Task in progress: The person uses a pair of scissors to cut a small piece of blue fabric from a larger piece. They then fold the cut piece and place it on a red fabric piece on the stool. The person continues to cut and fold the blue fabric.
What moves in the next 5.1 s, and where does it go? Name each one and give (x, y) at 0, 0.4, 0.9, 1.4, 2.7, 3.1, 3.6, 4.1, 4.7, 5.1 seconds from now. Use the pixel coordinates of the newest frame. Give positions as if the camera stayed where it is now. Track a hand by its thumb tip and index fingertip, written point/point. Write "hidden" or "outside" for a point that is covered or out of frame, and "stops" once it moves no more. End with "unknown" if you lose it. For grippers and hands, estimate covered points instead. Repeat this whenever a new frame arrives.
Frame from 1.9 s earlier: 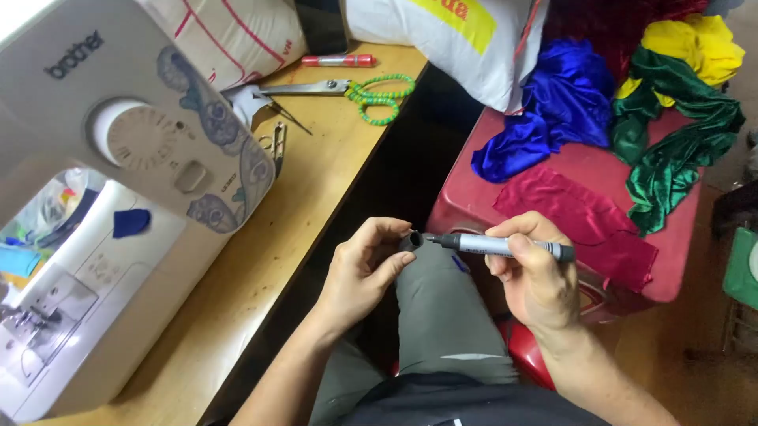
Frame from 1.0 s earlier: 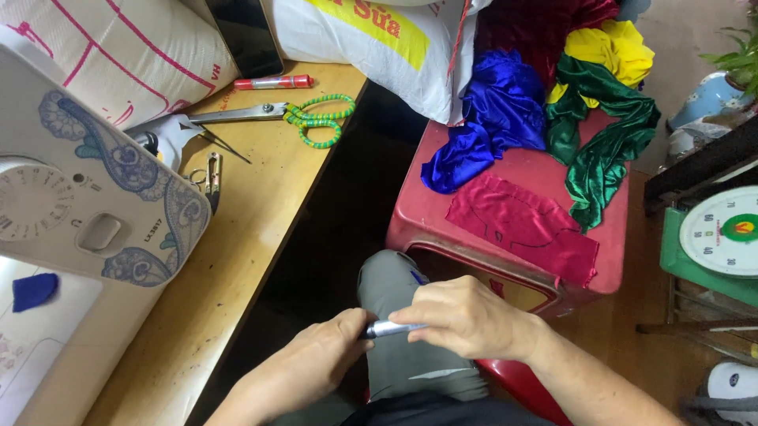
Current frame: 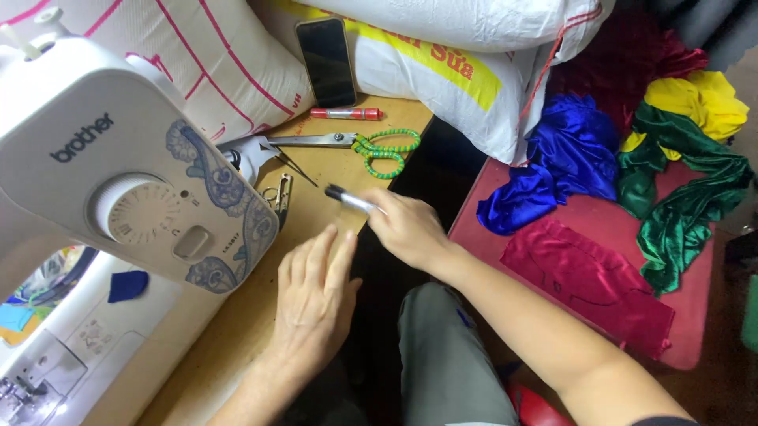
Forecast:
grey permanent marker: (359, 204) (311, 175) stops
scissors with green and yellow handles: (352, 141) (356, 142) (393, 127) (658, 241) (647, 229) (643, 238) (635, 253) (624, 263) stops
left hand: (352, 279)/(348, 236) (356, 292)/(354, 251) (405, 298)/(410, 274) (537, 248)/(533, 256) (529, 214)/(526, 224) stops
right hand: (373, 209)/(361, 201) (384, 161)/(377, 141) (417, 136)/(392, 126) (677, 274)/(655, 269) (656, 247)/(670, 260) (660, 262)/(668, 267) (637, 270)/(667, 285) (624, 282)/(655, 296) (621, 282)/(655, 294) (623, 275)/(647, 294)

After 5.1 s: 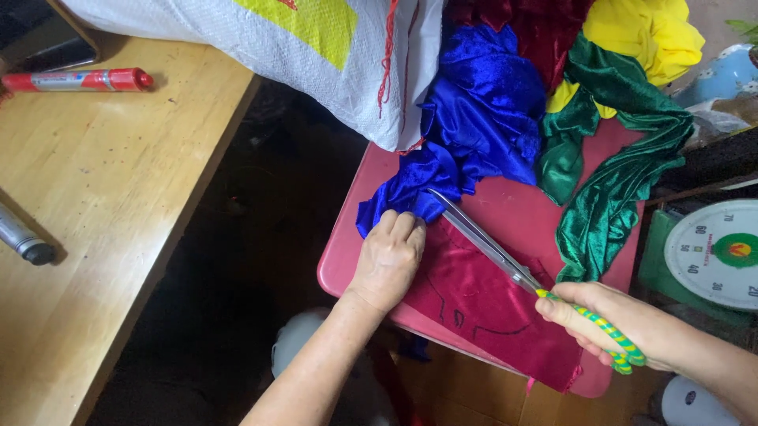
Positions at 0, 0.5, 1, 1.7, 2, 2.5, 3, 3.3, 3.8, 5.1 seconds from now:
scissors with green and yellow handles: (535, 288) (533, 288) (544, 281) (534, 272) (548, 284) (531, 274) (563, 342) (509, 423) (463, 421) (405, 368)
large blue satin fabric: (474, 118) (472, 120) (475, 119) (476, 118) (476, 117) (474, 116) (471, 121) (463, 121) (452, 123) (449, 121)
left hand: (415, 223)/(416, 230) (416, 223)/(416, 232) (417, 223)/(416, 229) (418, 222)/(414, 231) (416, 224)/(416, 225) (413, 222)/(416, 225) (427, 243)/(422, 225) (370, 258)/(368, 248) (384, 241)/(384, 241) (386, 236)/(382, 237)
right hand: (533, 303)/(559, 327) (537, 302)/(551, 326) (553, 288)/(565, 323) (533, 281)/(556, 312) (563, 283)/(566, 323) (531, 287)/(550, 314) (577, 359)/(565, 389) outside outside (415, 378)/(387, 406)

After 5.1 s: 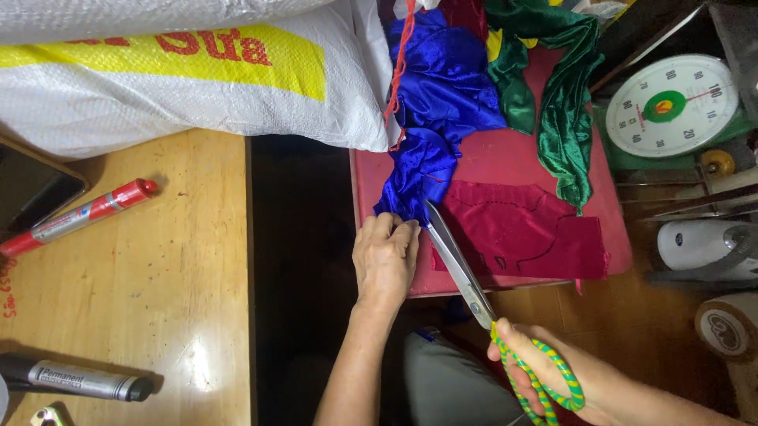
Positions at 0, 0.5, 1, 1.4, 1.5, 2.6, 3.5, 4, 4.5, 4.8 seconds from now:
scissors with green and yellow handles: (489, 322) (470, 313) (457, 305) (449, 296) (446, 297) (426, 294) (540, 329) (551, 311) (611, 242) (568, 254)
large blue satin fabric: (438, 104) (438, 102) (437, 102) (438, 101) (439, 101) (444, 103) (449, 99) (444, 80) stops
left hand: (418, 225)/(412, 227) (416, 225)/(414, 225) (415, 224)/(412, 223) (415, 224)/(411, 225) (415, 224)/(410, 224) (407, 226)/(407, 230) (408, 165)/(400, 160) (445, 126)/(422, 126) (428, 157)/(428, 145) (417, 318)/(419, 304)
right hand: (504, 325)/(490, 360) (479, 314)/(471, 352) (467, 296)/(452, 339) (461, 284)/(441, 332) (458, 285)/(439, 331) (440, 283)/(418, 328) (569, 322)/(551, 374) (581, 308)/(563, 349) (624, 276)/(661, 286) (587, 303)/(614, 299)

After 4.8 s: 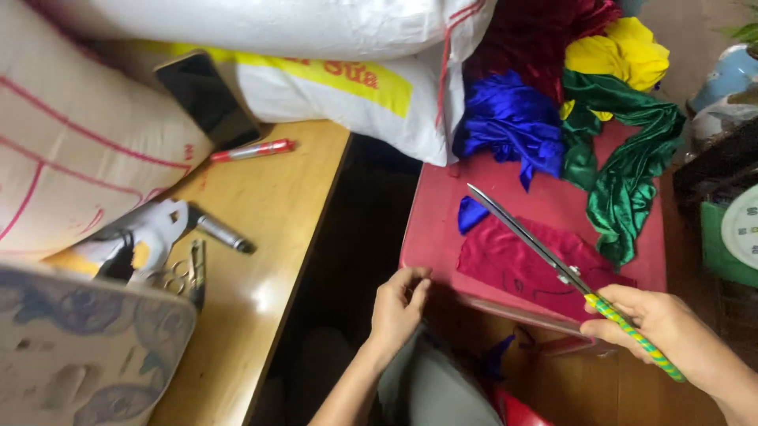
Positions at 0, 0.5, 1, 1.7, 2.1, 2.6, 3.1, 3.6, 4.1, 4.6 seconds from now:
scissors with green and yellow handles: (586, 292) (579, 347) (603, 265) (594, 242) (601, 255) stops
small blue fabric piece: (471, 213) (471, 213) (473, 210) (485, 230) (507, 325) (488, 398) outside outside stops
left hand: (426, 282)/(431, 275) (465, 202)/(450, 197) (464, 205)/(464, 205) (481, 225)/(472, 221) (501, 325)/(468, 272) (458, 383)/(439, 324) outside/(447, 375) outside/(429, 379) outside/(421, 380) outside/(426, 373)
right hand: (585, 331)/(610, 333) (574, 377)/(577, 388) (589, 286)/(619, 271) (576, 268)/(586, 239) (515, 331)/(540, 282) (494, 410)/(522, 343) outside/(536, 376) outside/(529, 384) outside/(521, 387) outside/(513, 386)

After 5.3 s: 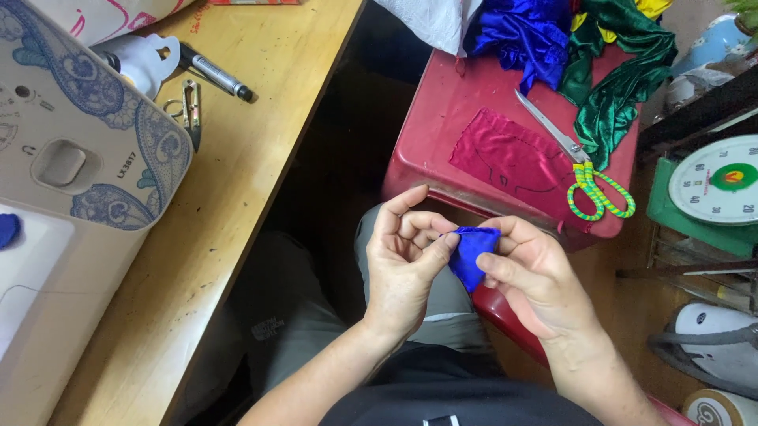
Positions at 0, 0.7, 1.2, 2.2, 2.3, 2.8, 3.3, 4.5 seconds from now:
small blue fabric piece: (473, 253) (484, 257) (484, 264) (479, 266) (480, 265) (486, 265) (482, 265) (480, 270)
left hand: (457, 237)/(423, 188) (462, 270)/(464, 243) (457, 259)/(444, 237) (456, 252)/(441, 241) (459, 255)/(441, 246) (469, 258)/(466, 245) (483, 279)/(477, 246) (473, 266)/(464, 258)
right hand: (483, 259)/(479, 229) (487, 254)/(488, 245) (494, 273)/(490, 251) (487, 271)/(479, 256) (488, 271)/(481, 252) (487, 267)/(487, 260) (485, 268)/(486, 264) (481, 273)/(497, 267)

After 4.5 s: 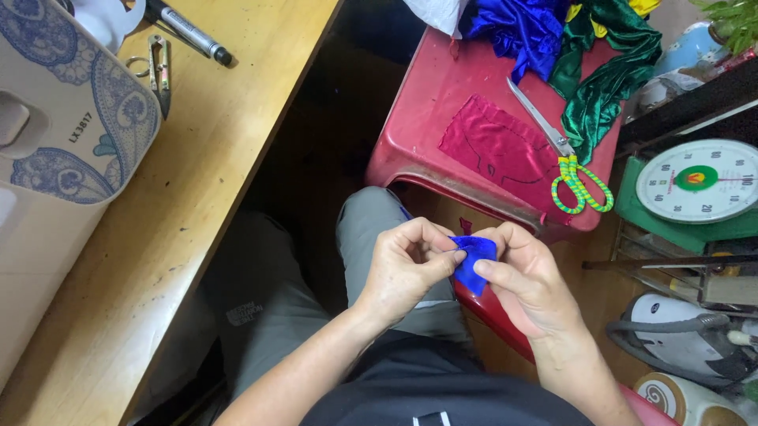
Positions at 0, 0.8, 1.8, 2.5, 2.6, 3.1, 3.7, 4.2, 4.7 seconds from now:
small blue fabric piece: (473, 260) (469, 262) (466, 261) (457, 259) (457, 246) (462, 252) (454, 227) (456, 232) (441, 215)
left hand: (465, 256)/(457, 248) (461, 255)/(459, 245) (460, 250)/(443, 215) (461, 248)/(449, 213) (471, 266)/(449, 212) (462, 250)/(454, 212) (456, 227)/(450, 204) (459, 235)/(455, 218) (447, 212)/(440, 207)
right hand: (473, 264)/(489, 258) (478, 263)/(484, 254) (477, 267)/(488, 234) (474, 251)/(485, 224) (476, 247)/(487, 222) (478, 246)/(473, 229) (456, 247)/(478, 183) (457, 252)/(475, 184) (579, 188)/(587, 175)

